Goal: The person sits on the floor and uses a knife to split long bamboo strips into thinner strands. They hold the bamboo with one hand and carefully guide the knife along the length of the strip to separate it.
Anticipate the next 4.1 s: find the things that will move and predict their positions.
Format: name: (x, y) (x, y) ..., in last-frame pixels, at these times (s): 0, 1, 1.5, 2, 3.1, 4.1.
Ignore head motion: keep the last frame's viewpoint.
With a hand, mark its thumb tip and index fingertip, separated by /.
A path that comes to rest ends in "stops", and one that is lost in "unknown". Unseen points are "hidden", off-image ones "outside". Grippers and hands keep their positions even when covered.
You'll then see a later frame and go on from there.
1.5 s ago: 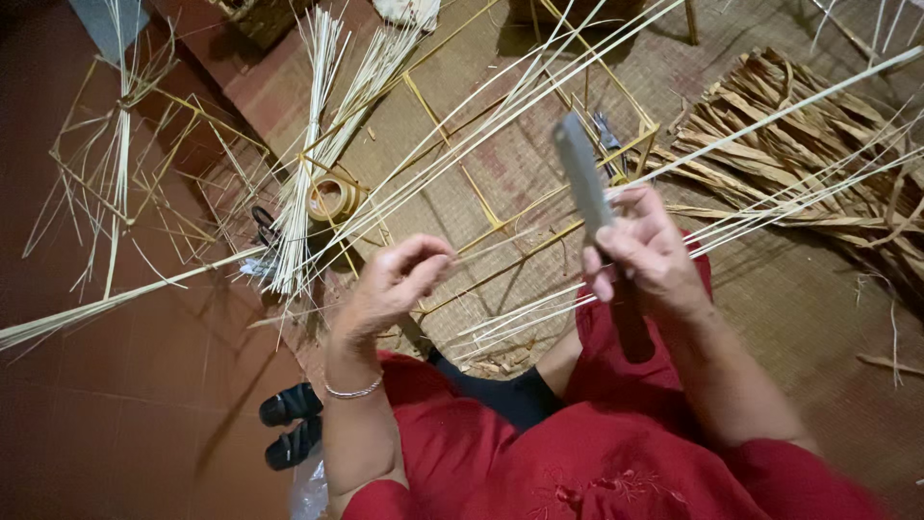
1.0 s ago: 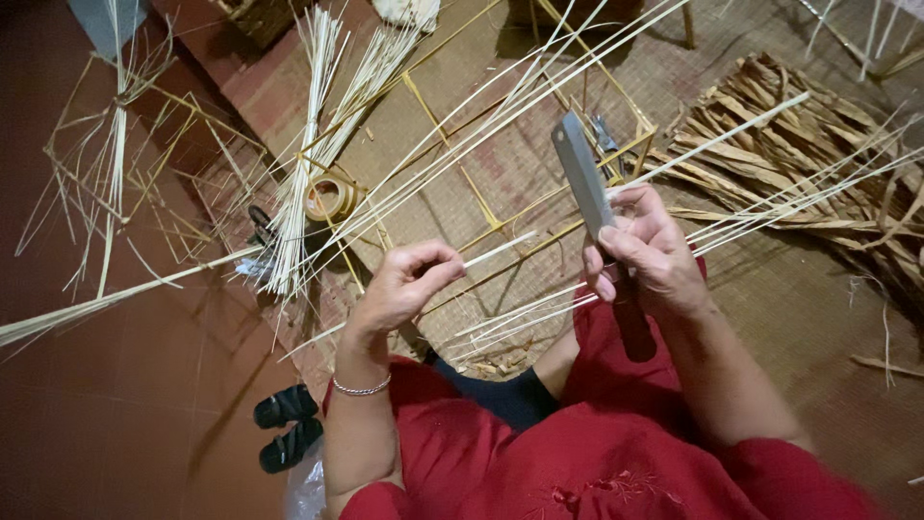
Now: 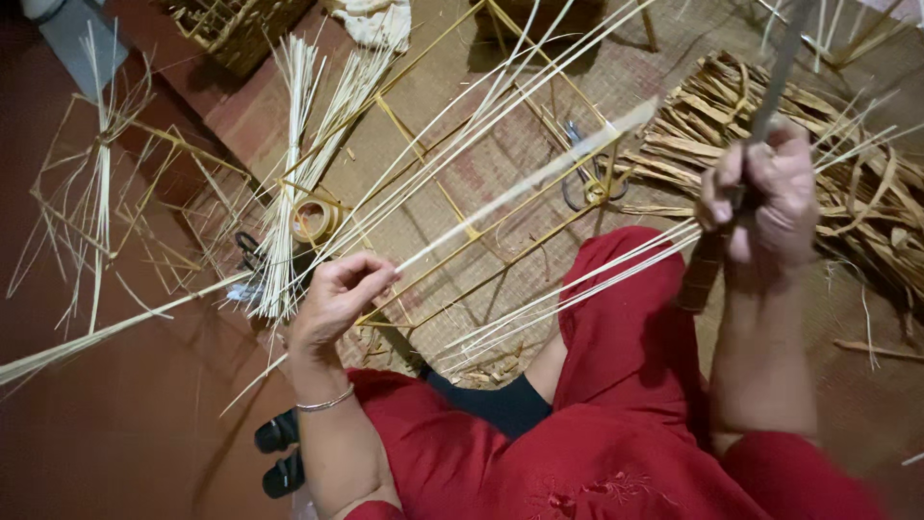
cleaver knife with wooden handle: (748, 156) (529, 267) (554, 246) (530, 266) (671, 213) (523, 252)
long thin bamboo strip: (433, 248) (501, 240) (487, 242) (457, 281) (394, 284) (515, 171)
left hand: (389, 273)/(395, 273) (461, 271)/(457, 264) (442, 267)/(440, 262) (458, 277)/(456, 270) (402, 267)/(402, 260) (412, 231)/(409, 234)
right hand: (762, 143)/(766, 129) (524, 260)/(514, 236) (554, 236)/(548, 210) (528, 259)/(520, 235) (680, 165)/(679, 164) (523, 246)/(500, 200)

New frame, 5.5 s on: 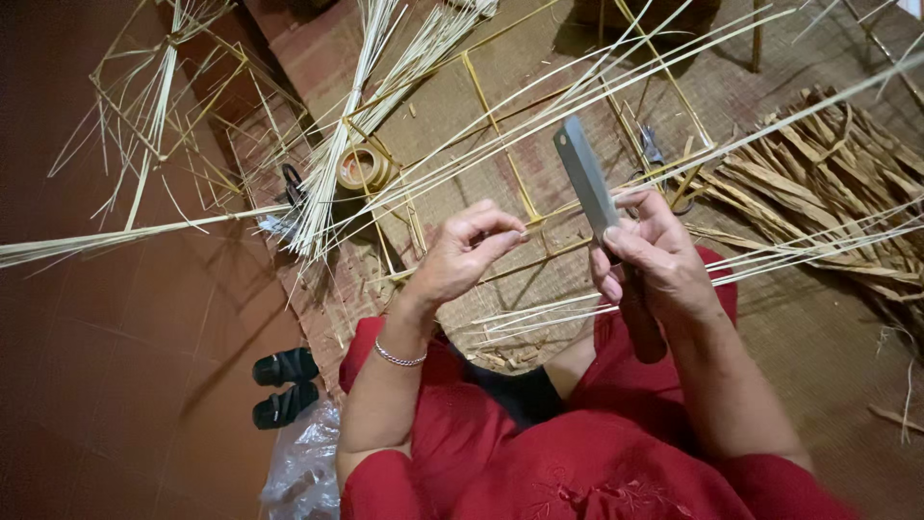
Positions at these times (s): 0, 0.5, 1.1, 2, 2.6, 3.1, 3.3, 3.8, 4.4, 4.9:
cleaver knife with wooden handle: (611, 238) (636, 225) (618, 240) (684, 218) (843, 207) (622, 259) (593, 270) (621, 249) (584, 274) (624, 249)
long thin bamboo strip: (642, 183) (658, 182) (638, 189) (539, 220) (494, 187) (582, 193) (561, 210) (587, 210) (549, 216) (540, 238)
left hand: (517, 238)/(523, 236) (468, 237)/(474, 235) (488, 242)/(488, 239) (448, 245)/(448, 246) (441, 219)/(446, 214) (510, 228)/(516, 213) (523, 233)/(533, 221) (510, 242)/(518, 242) (526, 240)/(536, 232) (516, 253)/(522, 240)
right hand: (612, 231)/(611, 206) (636, 221)/(642, 197) (623, 229)/(621, 205) (689, 211)/(693, 186) (867, 182)/(863, 178) (626, 252)/(605, 212) (589, 261)/(573, 216) (624, 240)/(616, 214) (584, 267)/(567, 226) (624, 241)/(619, 217)

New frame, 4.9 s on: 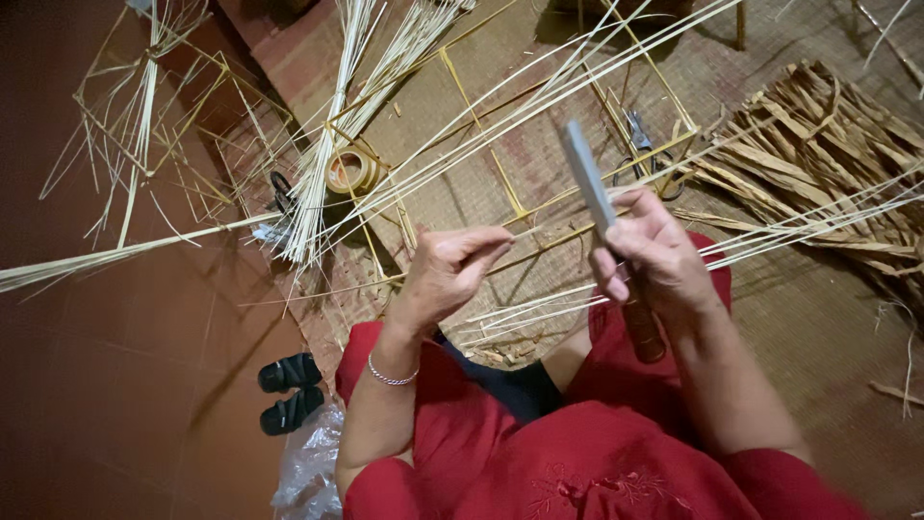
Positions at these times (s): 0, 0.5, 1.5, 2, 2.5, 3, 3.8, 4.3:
cleaver knife with wooden handle: (612, 240) (710, 201) (741, 240) (642, 243) (646, 228) (587, 262) (578, 295) (585, 286)
long thin bamboo strip: (527, 233) (498, 221) (104, 314) (395, 220) (389, 216) (426, 270) (400, 299) (390, 301)
left hand: (504, 249)/(509, 236) (449, 240)/(452, 228) (106, 290)/(106, 273) (276, 239)/(287, 238) (308, 226)/(323, 240) (521, 237)/(516, 224) (524, 250)/(520, 241) (514, 253)/(514, 250)
right hand: (611, 231)/(606, 207) (720, 191)/(718, 162) (776, 184)/(754, 150) (651, 217)/(617, 160) (655, 204)/(617, 175) (597, 238)/(554, 211) (591, 275)/(544, 232) (599, 241)/(560, 279)

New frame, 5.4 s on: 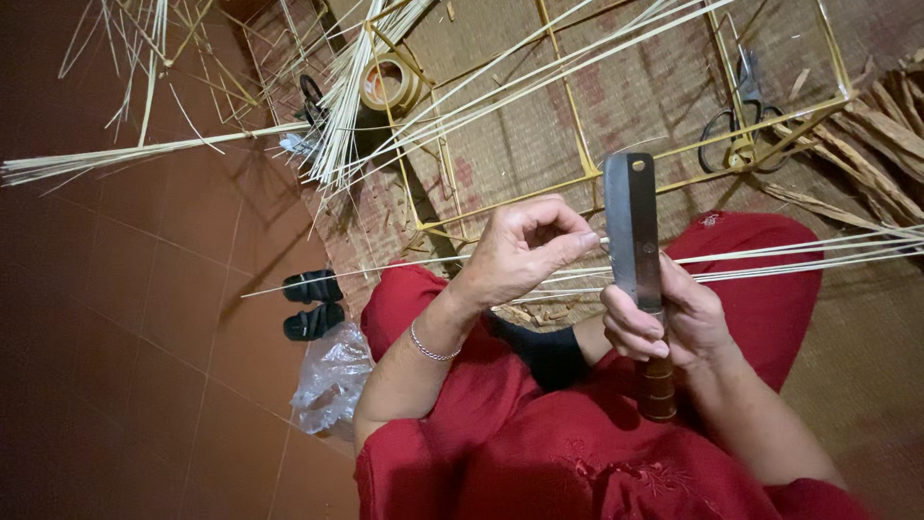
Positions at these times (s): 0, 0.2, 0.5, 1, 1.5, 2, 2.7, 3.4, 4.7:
long thin bamboo strip: (422, 263) (427, 258) (432, 263) (434, 262) (434, 258) (434, 255) (425, 262) (400, 267) (400, 268)
right hand: (673, 263)/(609, 252) (671, 264)/(611, 256) (667, 258)/(605, 254) (671, 266)/(607, 264) (672, 266)/(608, 264) (667, 258)/(611, 262) (660, 251)/(606, 255) stops

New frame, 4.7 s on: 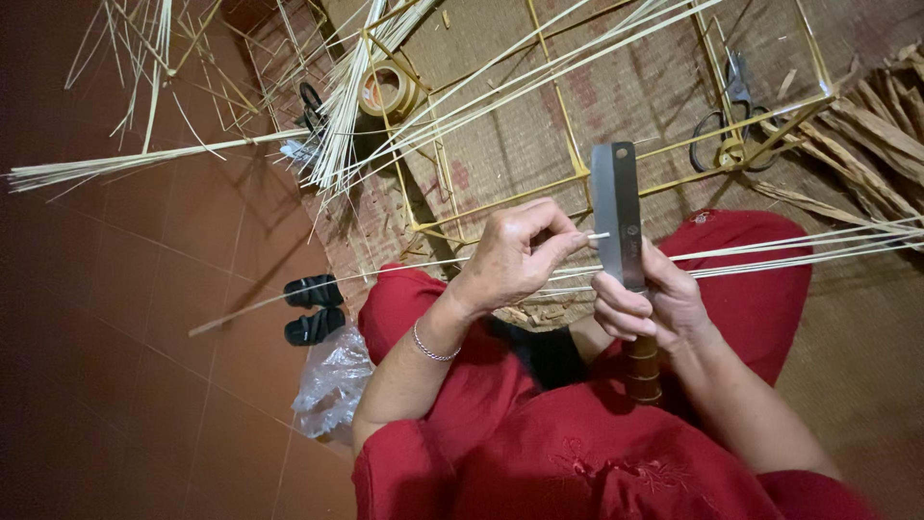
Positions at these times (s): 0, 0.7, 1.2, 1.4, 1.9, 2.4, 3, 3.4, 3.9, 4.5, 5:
cleaver knife with wooden handle: (625, 270) (627, 262) (612, 274) (609, 274) (616, 263) (668, 284) (661, 454) (709, 411) (705, 212) (675, 133) (784, 140)
long thin bamboo strip: (397, 269) (416, 268) (431, 253) (431, 253) (437, 252) (449, 273) (428, 356) (427, 337) (558, 342) (539, 274) (479, 249)
left hand: (580, 238)/(572, 236) (586, 236)/(573, 223) (594, 239)/(554, 249) (578, 242)/(562, 247) (550, 238)/(547, 251) (563, 291)/(570, 282) (569, 446)/(562, 443) (573, 437)/(563, 426) (559, 349)/(555, 332) (510, 284)/(513, 272) (470, 254)/(470, 244)
right hand: (651, 239)/(601, 244) (654, 229)/(605, 240) (634, 242)/(592, 241) (633, 239)/(594, 245) (639, 225)/(600, 230) (703, 258)/(619, 286) (720, 431)/(632, 443) (745, 399)/(655, 411) (753, 188)/(661, 185) (705, 88)/(653, 101) (827, 114)/(719, 83)

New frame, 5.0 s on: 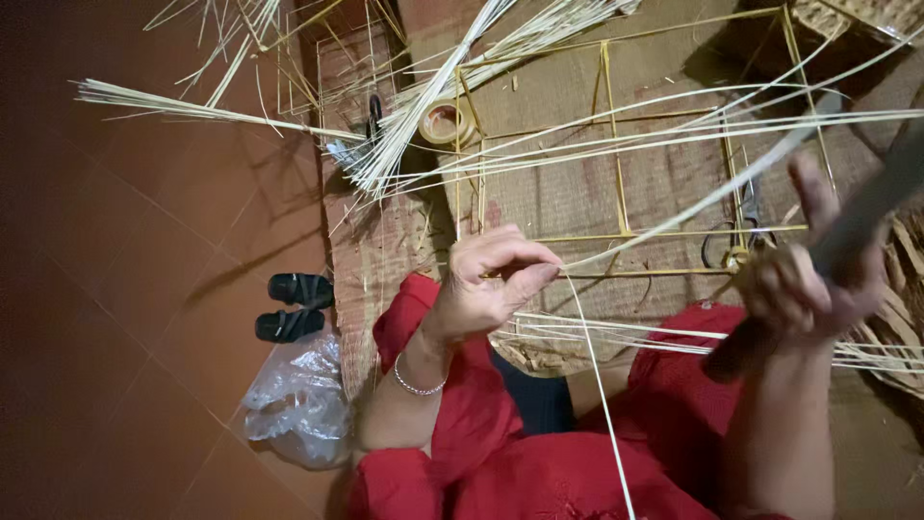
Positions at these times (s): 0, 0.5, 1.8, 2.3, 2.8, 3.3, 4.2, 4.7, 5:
cleaver knife with wooden handle: (845, 238) (666, 280) (708, 206) (680, 299) outside outside (747, 294) (761, 248) (735, 322)
long thin bamboo strip: (563, 269) (597, 265) (574, 223) (643, 261) outside outside (658, 344) (650, 291) (660, 288)
left hand: (553, 271)/(556, 262) (574, 267)/(566, 254) (567, 234)/(564, 229) (628, 261)/(620, 253) outside (599, 486)/(585, 444) (655, 348)/(646, 334) (651, 299)/(647, 289) (651, 293)/(641, 281)
right hand: (881, 226)/(801, 179) (703, 263)/(645, 272) (753, 157)/(701, 159) (715, 274)/(650, 256) outside outside (790, 279)/(726, 278) (812, 225)/(760, 214) (794, 314)/(708, 280)

